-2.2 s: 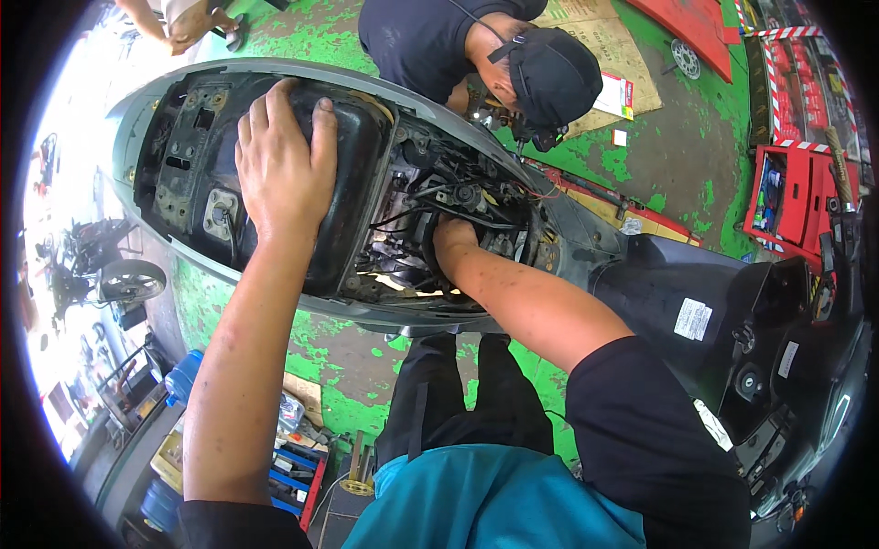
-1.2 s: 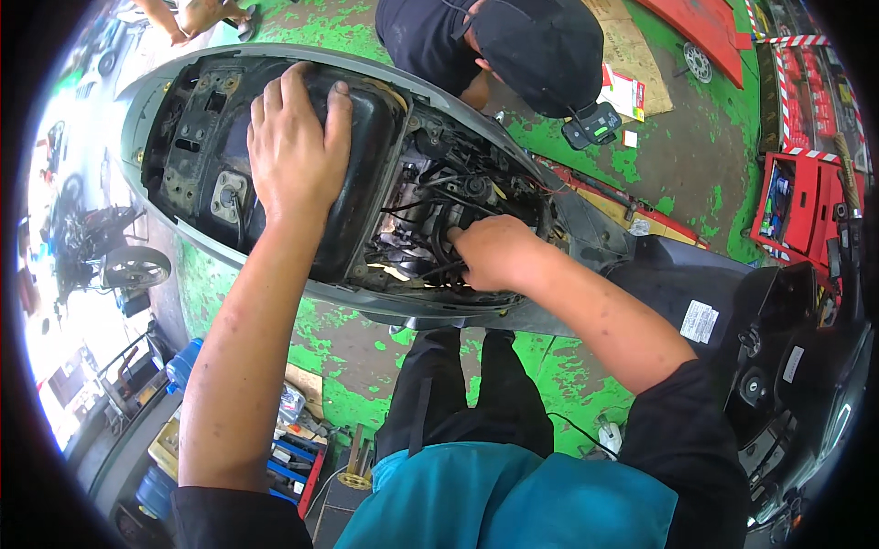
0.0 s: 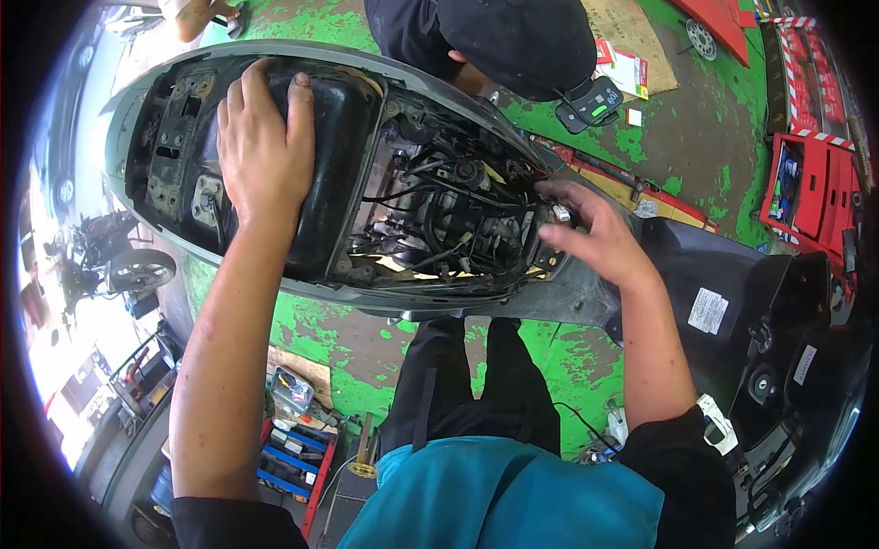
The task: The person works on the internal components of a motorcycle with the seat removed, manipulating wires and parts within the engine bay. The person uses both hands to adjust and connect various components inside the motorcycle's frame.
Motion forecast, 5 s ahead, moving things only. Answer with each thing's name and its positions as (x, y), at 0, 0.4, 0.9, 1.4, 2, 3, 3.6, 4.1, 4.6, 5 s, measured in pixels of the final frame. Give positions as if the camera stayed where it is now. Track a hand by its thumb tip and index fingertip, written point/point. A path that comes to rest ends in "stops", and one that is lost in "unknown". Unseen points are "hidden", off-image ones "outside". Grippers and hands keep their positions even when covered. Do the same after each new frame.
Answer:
small silver metal part: (560, 213) (573, 213) (538, 217) (494, 220) (473, 225) (487, 220) (499, 223) hidden hidden hidden
right hand: (550, 216)/(540, 189) (552, 211)/(554, 202) (520, 213)/(506, 203) (491, 220)/(479, 204) (469, 227)/(467, 228) (484, 215)/(481, 221) (498, 220)/(503, 225) (512, 208)/(511, 213) (528, 196)/(536, 178) (514, 234)/(514, 222)

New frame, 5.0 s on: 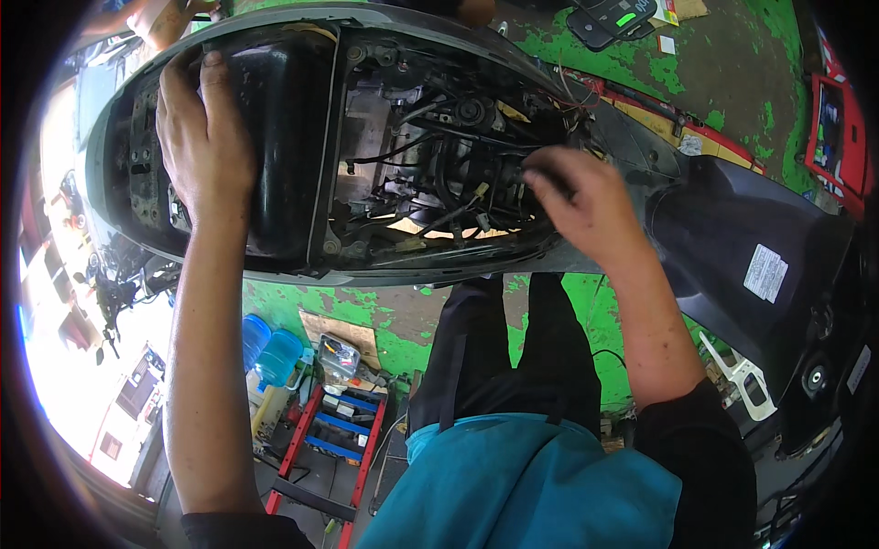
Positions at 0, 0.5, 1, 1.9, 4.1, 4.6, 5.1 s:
curved black rubber hose: (441, 176) (441, 176) (439, 181) (439, 186) (473, 201) (471, 193) (466, 191)
left hand: (213, 58)/(192, 55) (210, 58)/(191, 57) (215, 55)/(195, 53) (219, 60)/(171, 65) (194, 122)/(189, 75) unknown
right hand: (537, 183)/(536, 168) (491, 226)/(510, 216) (462, 162)/(450, 155) (455, 185)/(479, 170) (471, 218)/(498, 207) (480, 203)/(504, 194) (465, 197)/(470, 210)

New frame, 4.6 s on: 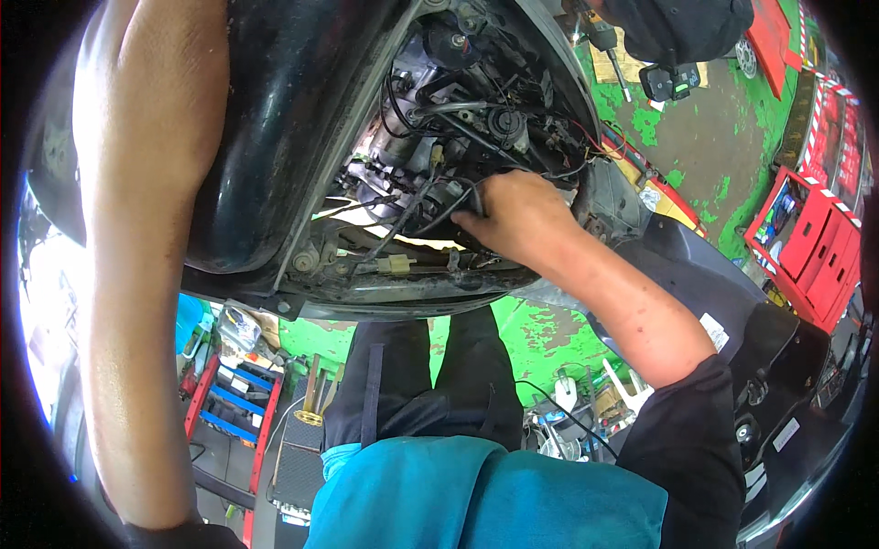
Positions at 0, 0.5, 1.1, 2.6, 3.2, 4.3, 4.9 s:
curved black rubber hose: (456, 203) (458, 203) (451, 210) (457, 211) (420, 218) (479, 204) (462, 210)
right hand: (468, 220)/(495, 215) (462, 212)/(460, 227) (463, 224)/(461, 208) (537, 282)/(543, 273) (489, 265)/(495, 238) (516, 248)/(504, 230) (506, 246)/(491, 223)

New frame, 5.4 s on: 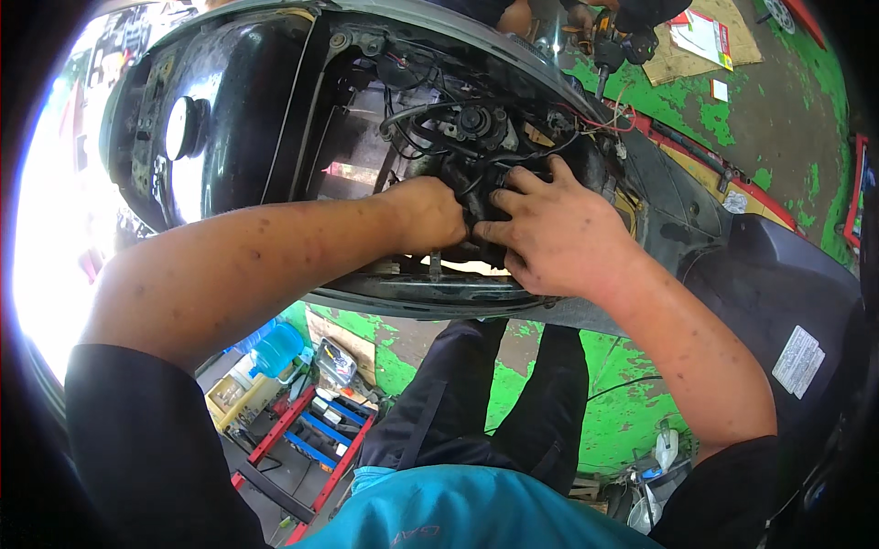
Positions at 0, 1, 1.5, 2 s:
left hand: (436, 236)/(426, 235) (439, 243)/(435, 237) (432, 200)/(439, 169) (421, 223)/(437, 197)
right hand: (511, 253)/(492, 229) (519, 255)/(495, 231) (516, 255)/(506, 242) (518, 253)/(520, 241)

